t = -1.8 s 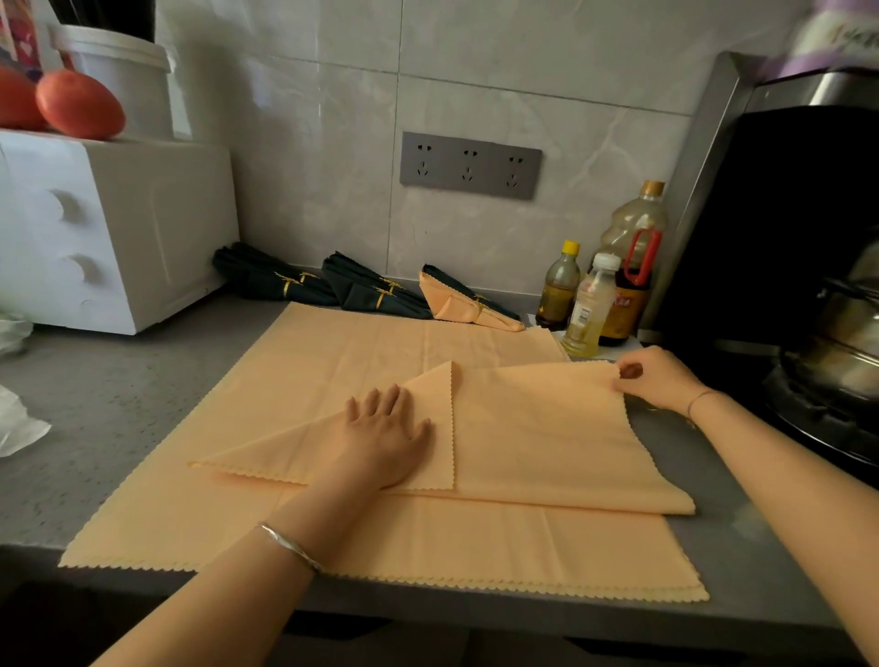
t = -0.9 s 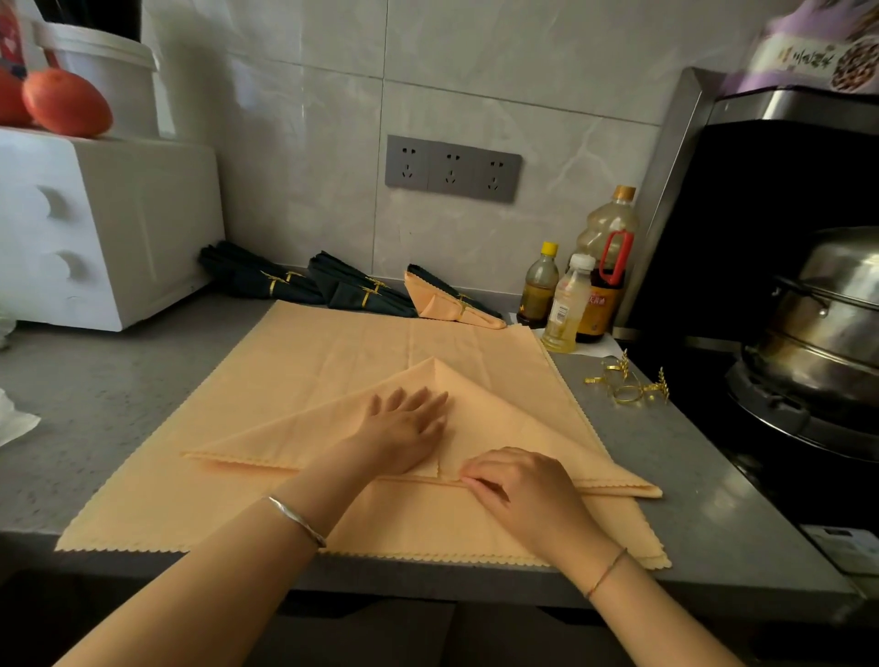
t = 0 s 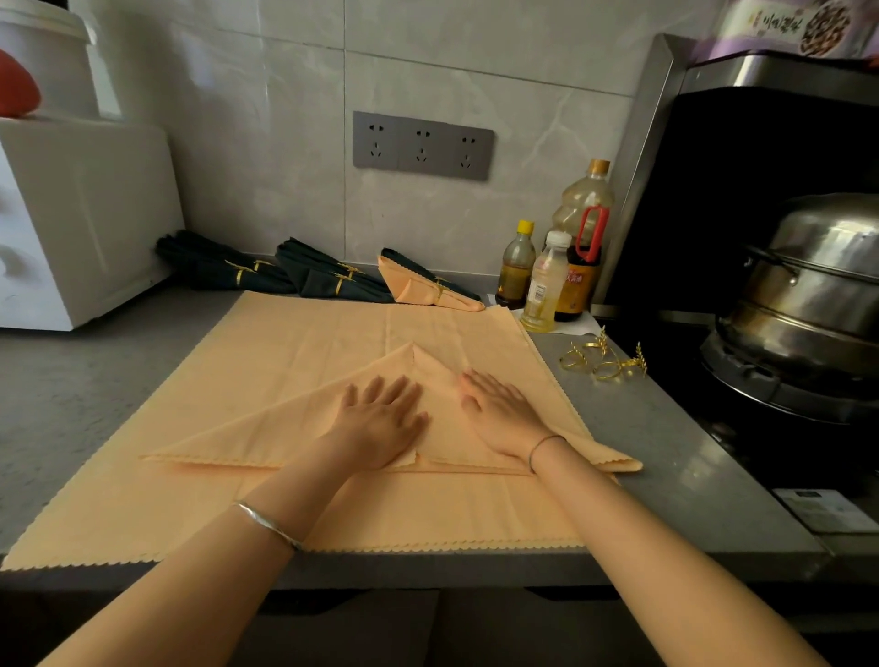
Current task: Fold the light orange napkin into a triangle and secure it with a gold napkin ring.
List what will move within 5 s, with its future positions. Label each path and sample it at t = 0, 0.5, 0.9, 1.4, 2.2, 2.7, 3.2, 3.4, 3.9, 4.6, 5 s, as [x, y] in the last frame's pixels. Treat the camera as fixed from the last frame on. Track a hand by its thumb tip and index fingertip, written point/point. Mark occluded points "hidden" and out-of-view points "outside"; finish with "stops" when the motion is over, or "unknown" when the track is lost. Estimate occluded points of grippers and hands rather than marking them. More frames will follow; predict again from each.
light orange napkin: [426, 417] [432, 418] [418, 416] [413, 422] [393, 404] [387, 410] [383, 408] [390, 411] [391, 409] [381, 407] [399, 432]
left hand: [425, 411]/[420, 378] [431, 412]/[425, 381] [435, 453]/[441, 425] [434, 505]/[446, 454] [439, 490]/[448, 432] [441, 496]/[443, 425] [438, 504]/[441, 435] [442, 514]/[441, 438] [447, 516]/[440, 441] [375, 476]/[397, 399] [350, 429]/[393, 411]
right hand: [464, 392]/[458, 368] [581, 444]/[584, 411] [507, 478]/[490, 440] [539, 462]/[501, 438] [436, 330]/[441, 320] [422, 357]/[427, 349] [454, 413]/[436, 387] [447, 473]/[421, 433] [502, 416]/[484, 388] [410, 467]/[400, 460] [459, 466]/[451, 461]

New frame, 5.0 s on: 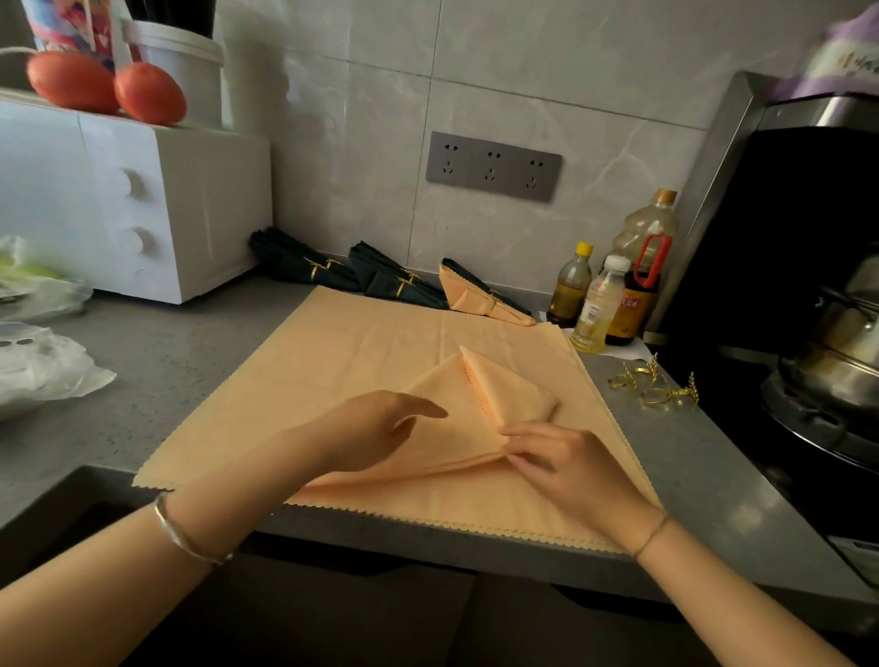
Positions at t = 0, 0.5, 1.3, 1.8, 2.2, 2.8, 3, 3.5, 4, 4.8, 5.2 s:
light orange napkin: [453, 422] [474, 444] [502, 414] [483, 426] [492, 415] [488, 411] [487, 413] [492, 412] [493, 406] [483, 400] [479, 404]
left hand: [410, 413]/[449, 402] [387, 469]/[422, 451] [452, 404]/[441, 393] [447, 364]/[457, 358] [514, 416]/[460, 381] [481, 418]/[471, 384] [478, 416]/[475, 384] [484, 423]/[495, 392] [481, 423]/[496, 395] [476, 413]/[484, 386] [454, 367]/[466, 358]
right hand: [506, 461]/[497, 456] [550, 487]/[536, 484] [539, 392]/[537, 375] [532, 388]/[539, 372] [529, 394]/[534, 374] [492, 403]/[471, 386] [496, 402]/[486, 378] [517, 370]/[514, 352] [559, 441]/[533, 419] [521, 407]/[531, 413] [518, 407]/[533, 411]

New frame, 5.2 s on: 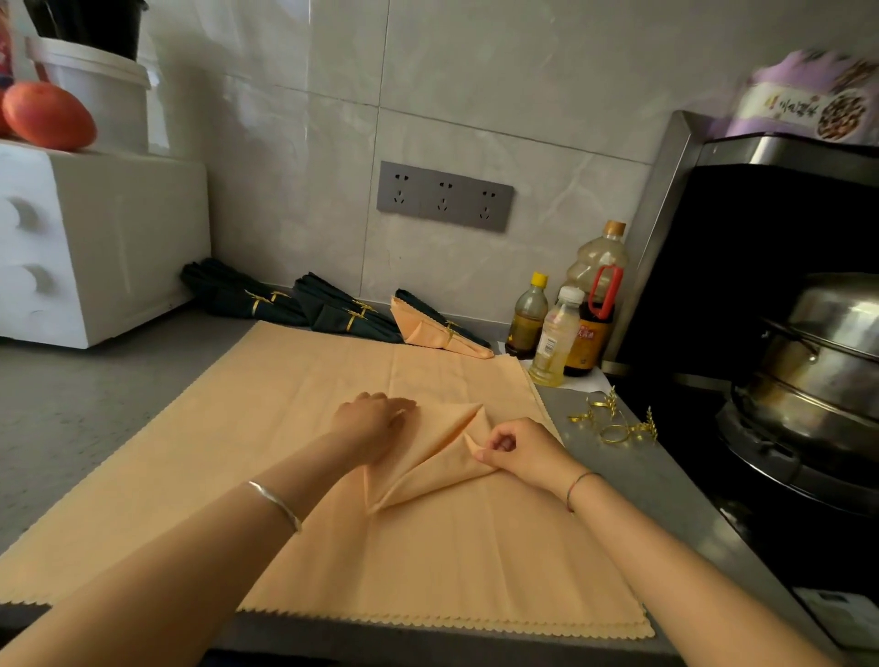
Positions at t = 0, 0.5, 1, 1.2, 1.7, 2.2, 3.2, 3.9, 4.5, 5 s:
light orange napkin: [429, 451] [466, 499] [470, 508] [472, 509] [475, 509] [470, 501] [471, 486] [477, 484] [462, 462] [462, 481]
left hand: [402, 410]/[416, 399] [416, 465]/[400, 474] [458, 465]/[464, 432] [459, 466]/[467, 433] [459, 464]/[466, 428] [446, 568]/[452, 486] [443, 468]/[424, 477] [460, 464]/[479, 441] [451, 429]/[460, 415] [450, 538]/[469, 444]
right hand: [471, 453]/[486, 458] [473, 443]/[493, 431] [478, 443]/[484, 441] [490, 464]/[472, 455] [537, 550]/[519, 511] [518, 578]/[516, 535] [509, 518]/[521, 517] [504, 507]/[491, 470] [505, 471]/[475, 445] [463, 486]/[453, 495]

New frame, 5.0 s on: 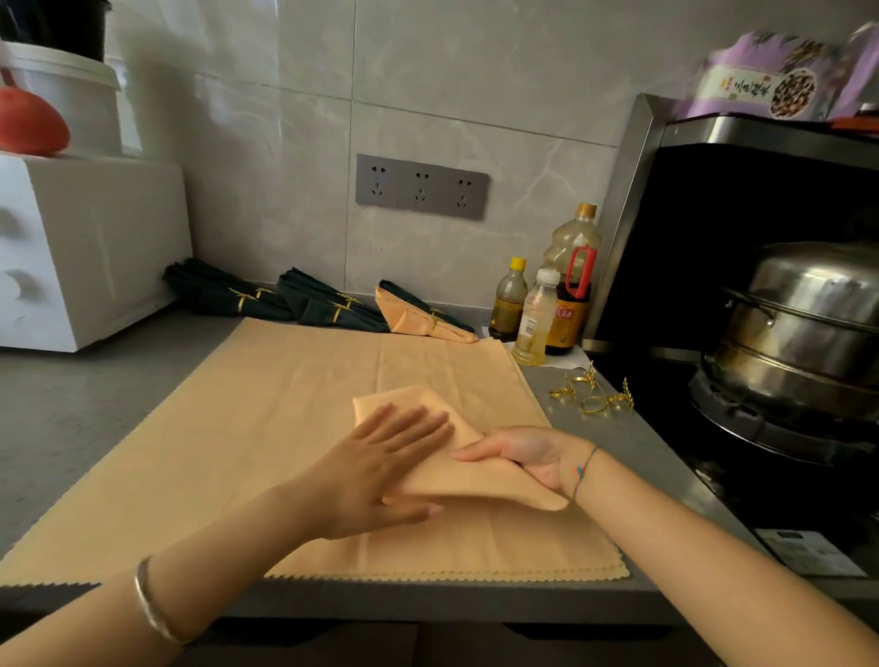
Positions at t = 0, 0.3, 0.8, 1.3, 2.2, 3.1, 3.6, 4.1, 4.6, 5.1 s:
light orange napkin: [446, 454] [450, 473] [441, 477] [439, 465] [457, 464] [491, 399] [496, 394] [497, 403] [496, 406] [491, 401]
gold napkin ring: [593, 404] [593, 404] [593, 404] [593, 404] [593, 404] [596, 404] [580, 397] [536, 405] [515, 408] [499, 403]
left hand: [438, 505]/[451, 419] [451, 514]/[452, 445] [452, 521]/[457, 456] [420, 461]/[401, 456] [462, 478]/[476, 429] [493, 400]/[503, 374] [503, 395]/[510, 373] [511, 405]/[520, 361] [520, 418]/[531, 376] [507, 410]/[512, 376]
right hand: [448, 459]/[440, 469] [461, 462]/[461, 476] [474, 523]/[463, 506] [483, 489]/[469, 478] [473, 475]/[494, 464] [579, 413]/[602, 388] [568, 411]/[578, 386] [519, 427]/[524, 391] [527, 419]/[529, 406] [530, 416]/[533, 407]

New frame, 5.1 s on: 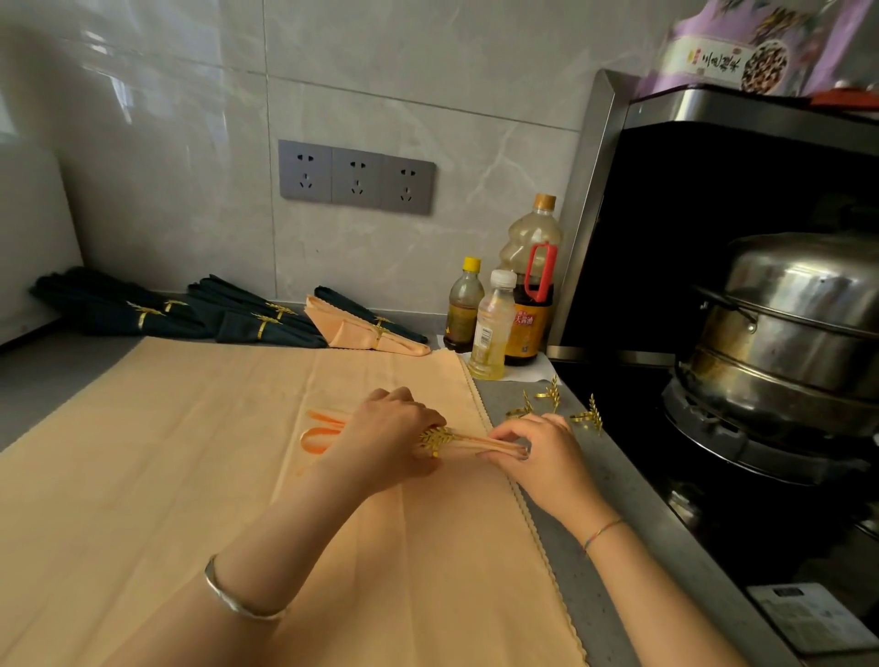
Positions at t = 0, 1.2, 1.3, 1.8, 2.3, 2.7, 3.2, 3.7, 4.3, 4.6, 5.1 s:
light orange napkin: [419, 443] [170, 313] [121, 302] [61, 315] [62, 332] stops
gold napkin ring: [435, 440] [207, 313] [161, 306] [106, 314] [73, 341] stops
light orange napkin: [254, 474] [254, 474] [254, 474] [254, 474] [254, 474] [254, 474] [254, 474] [293, 463] [297, 481] [327, 548] [356, 482]
left hand: [450, 444]/[458, 400] [81, 369]/[60, 348] [67, 372]/[48, 356] [71, 374]/[52, 359] [169, 414]/[177, 382] [226, 538]/[266, 457] outside/[261, 578] outside/[237, 633] [5, 614]/[11, 615] outside [167, 401]/[166, 395]
right hand: [478, 450]/[482, 439] [209, 324]/[226, 308] [167, 318]/[180, 303] [92, 322]/[113, 306] [282, 408]/[284, 393] [343, 547]/[347, 486] outside/[357, 582] outside/[349, 661] [417, 640]/[438, 623] outside [427, 428]/[454, 441]

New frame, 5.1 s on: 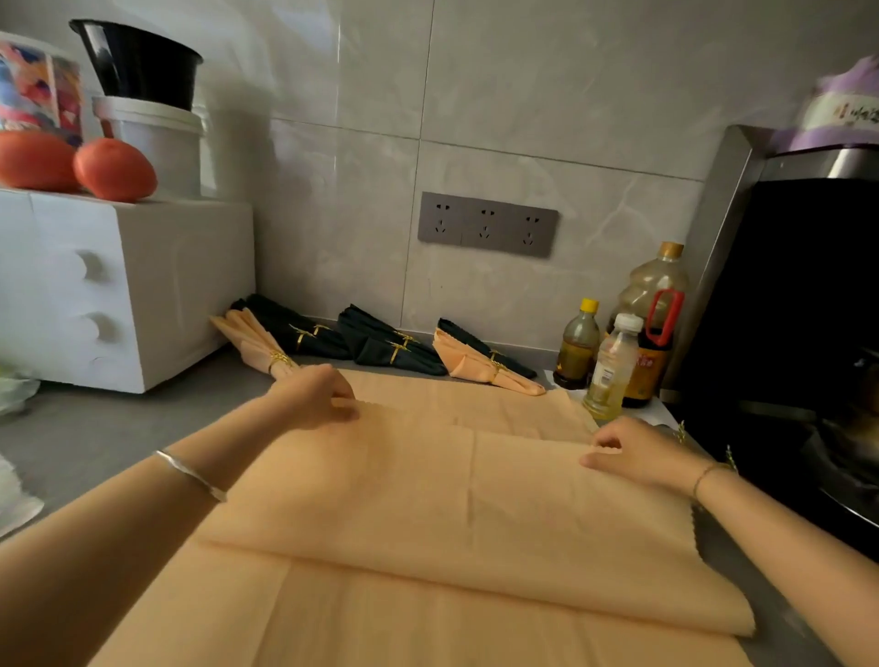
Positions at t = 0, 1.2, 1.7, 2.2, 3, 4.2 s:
light orange napkin: [467, 502] [455, 468] [463, 492] [466, 488] [466, 490] [472, 502]
left hand: [358, 413]/[352, 408] [402, 499]/[419, 470] [412, 607]/[427, 537] [461, 528]/[452, 483] [388, 505]/[359, 459] [336, 485]/[282, 447]
right hand: [573, 458]/[602, 473] [500, 525]/[474, 494] [538, 616]/[495, 555] [481, 523]/[469, 494] [573, 533]/[567, 492] [396, 426]/[423, 423]

